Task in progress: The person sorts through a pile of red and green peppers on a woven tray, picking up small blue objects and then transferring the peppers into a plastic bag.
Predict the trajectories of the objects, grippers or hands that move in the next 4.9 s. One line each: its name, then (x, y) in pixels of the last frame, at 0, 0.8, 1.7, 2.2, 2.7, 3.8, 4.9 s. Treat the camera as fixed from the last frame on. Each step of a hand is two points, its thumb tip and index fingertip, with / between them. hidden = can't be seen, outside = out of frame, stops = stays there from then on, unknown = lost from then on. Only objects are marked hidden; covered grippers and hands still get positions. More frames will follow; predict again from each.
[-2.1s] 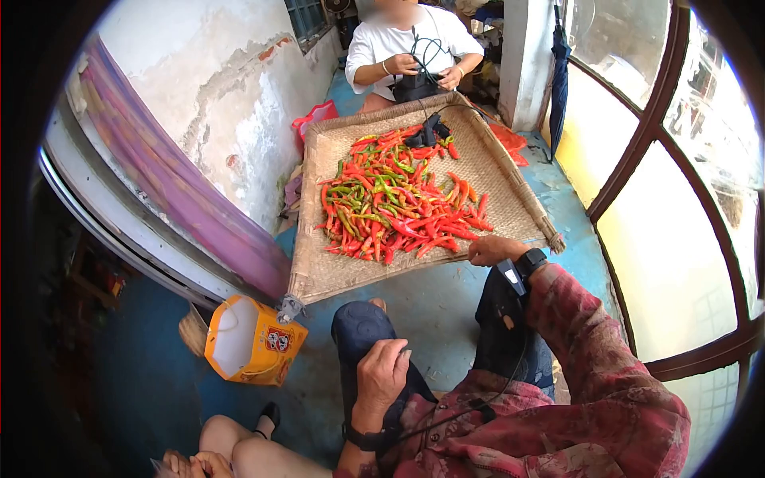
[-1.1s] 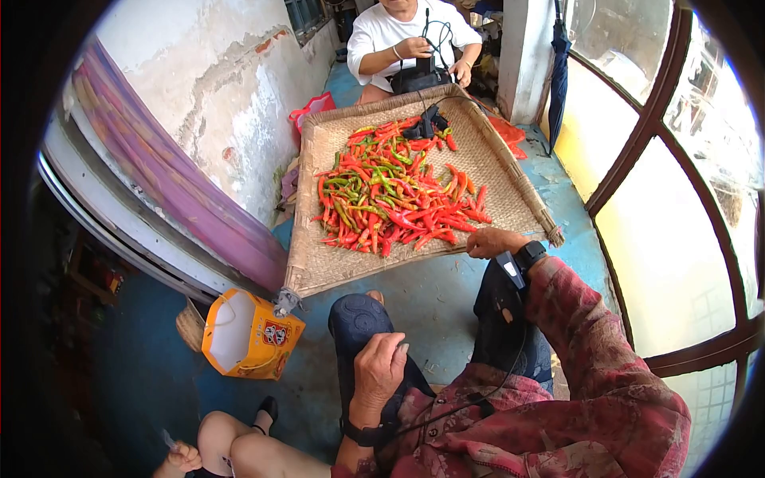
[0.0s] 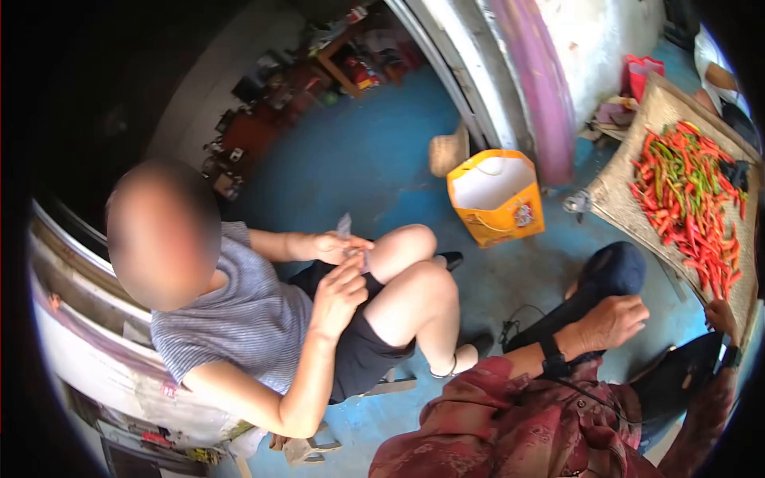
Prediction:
right hand: (709, 313)/(707, 317) (718, 283)/(720, 270) unknown

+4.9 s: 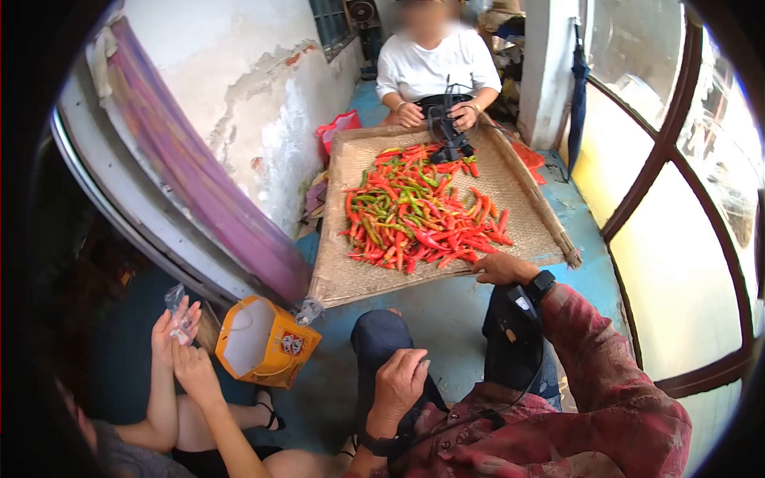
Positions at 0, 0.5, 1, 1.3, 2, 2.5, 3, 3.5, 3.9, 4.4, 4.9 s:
right hand: (480, 280)/(475, 271) (436, 227)/(428, 195) (482, 278)/(478, 268) (481, 277)/(477, 267) (480, 277)/(478, 267) (482, 277)/(478, 268) (481, 278)/(478, 268) (482, 277)/(479, 267) (485, 277)/(480, 266) stops

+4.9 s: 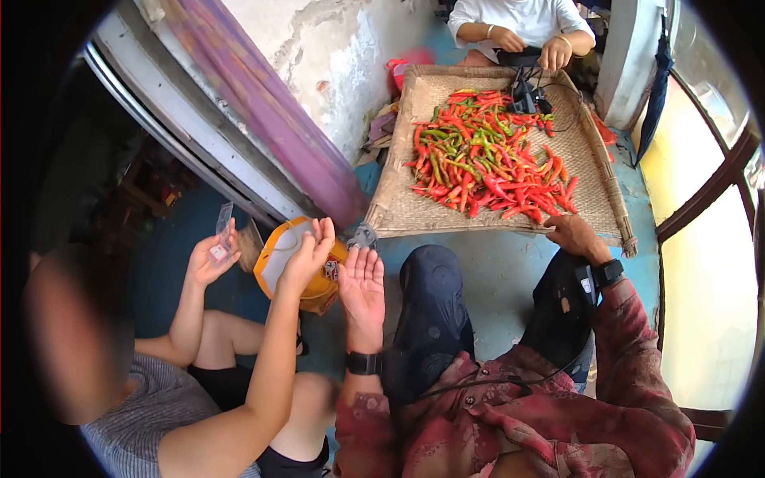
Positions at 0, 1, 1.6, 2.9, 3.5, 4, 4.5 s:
small blue memory cards: hidden (355, 241) (452, 133) (525, 151) (541, 144) stops
left hand: (337, 260)/(355, 246) (328, 231)/(342, 210) (429, 117)/(448, 107) (485, 104)/(501, 102) (515, 134)/(529, 139) (522, 139)/(533, 143) (524, 142)/(534, 149)
right hand: (551, 236)/(549, 225) (551, 236)/(549, 226) (564, 244)/(561, 232) (549, 137)/(526, 121) (571, 132)/(543, 113) (567, 134)/(548, 116) (566, 132)/(541, 118)

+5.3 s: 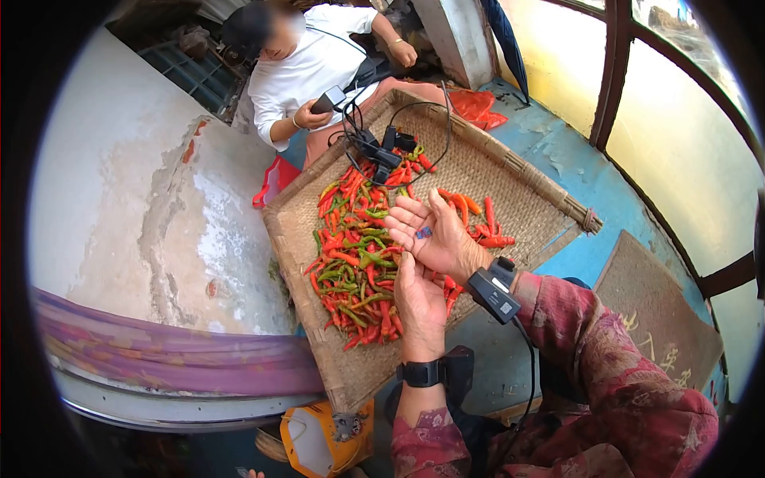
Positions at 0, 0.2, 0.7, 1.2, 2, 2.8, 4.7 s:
right hand: (434, 186)/(396, 201) (433, 186)/(395, 202) (430, 191)/(394, 207) (423, 198)/(396, 212) stops

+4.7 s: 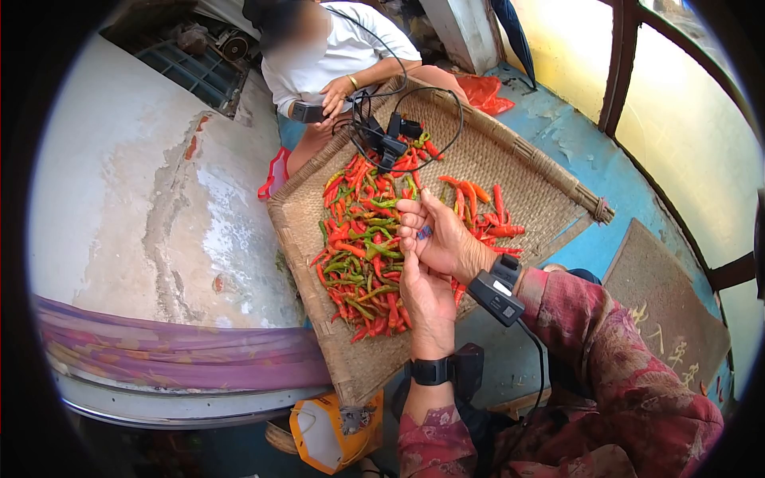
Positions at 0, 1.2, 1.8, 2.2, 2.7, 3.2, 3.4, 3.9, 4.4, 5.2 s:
small blue memory cards: (424, 232) hidden (424, 231) (426, 228) (478, 199) (507, 191) (514, 185) (513, 183) (508, 184) (509, 177)
orange-green chili pepper: hidden hidden hidden hidden hidden (431, 200) (406, 196) (395, 243) hidden hidden
left hand: (405, 245)/(420, 232) (402, 245)/(420, 232) (404, 244)/(422, 231) (405, 244)/(420, 235) (415, 258)/(400, 236) (439, 209)/(435, 208) (384, 200)/(384, 194) (450, 229)/(442, 225) (438, 215)/(430, 217) (466, 233)/(459, 229)

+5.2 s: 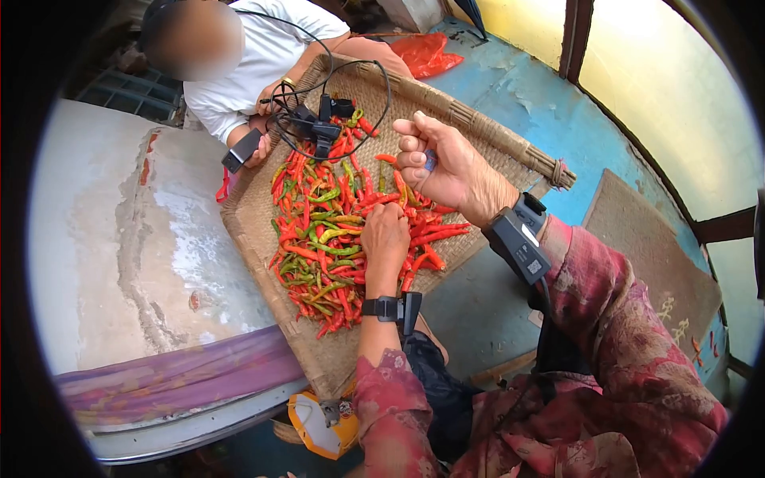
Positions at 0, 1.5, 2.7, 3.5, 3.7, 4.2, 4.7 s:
left hand: (405, 217)/(397, 214) (340, 213)/(333, 205) (375, 232)/(369, 228) (347, 253)/(343, 248) (348, 258)/(346, 255) (321, 226)/(305, 218) (364, 263)/(364, 256)
right hand: (419, 116)/(401, 128) (409, 125)/(390, 137) (380, 150)/(369, 162) (362, 187)/(356, 196) (363, 188)/(355, 198) (374, 180)/(367, 189) (371, 184)/(364, 194)

